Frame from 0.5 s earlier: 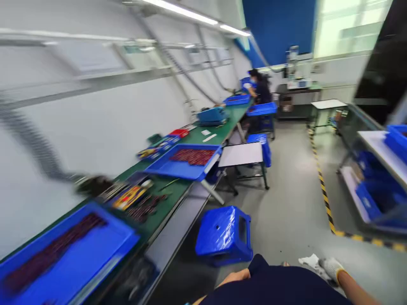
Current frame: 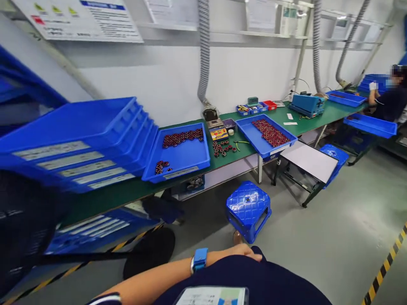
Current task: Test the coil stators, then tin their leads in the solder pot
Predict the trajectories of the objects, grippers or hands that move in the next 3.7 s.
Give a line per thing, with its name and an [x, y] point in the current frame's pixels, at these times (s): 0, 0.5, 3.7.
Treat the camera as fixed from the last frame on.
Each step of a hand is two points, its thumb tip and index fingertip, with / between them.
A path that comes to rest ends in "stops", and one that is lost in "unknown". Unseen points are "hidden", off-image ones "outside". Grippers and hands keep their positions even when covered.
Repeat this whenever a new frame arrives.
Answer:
blue plastic stool: [249, 208] [244, 197] hidden

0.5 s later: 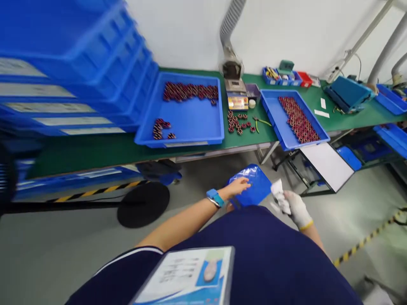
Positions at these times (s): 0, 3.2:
left hand: [256, 186]/[253, 185] [216, 185]/[226, 186]

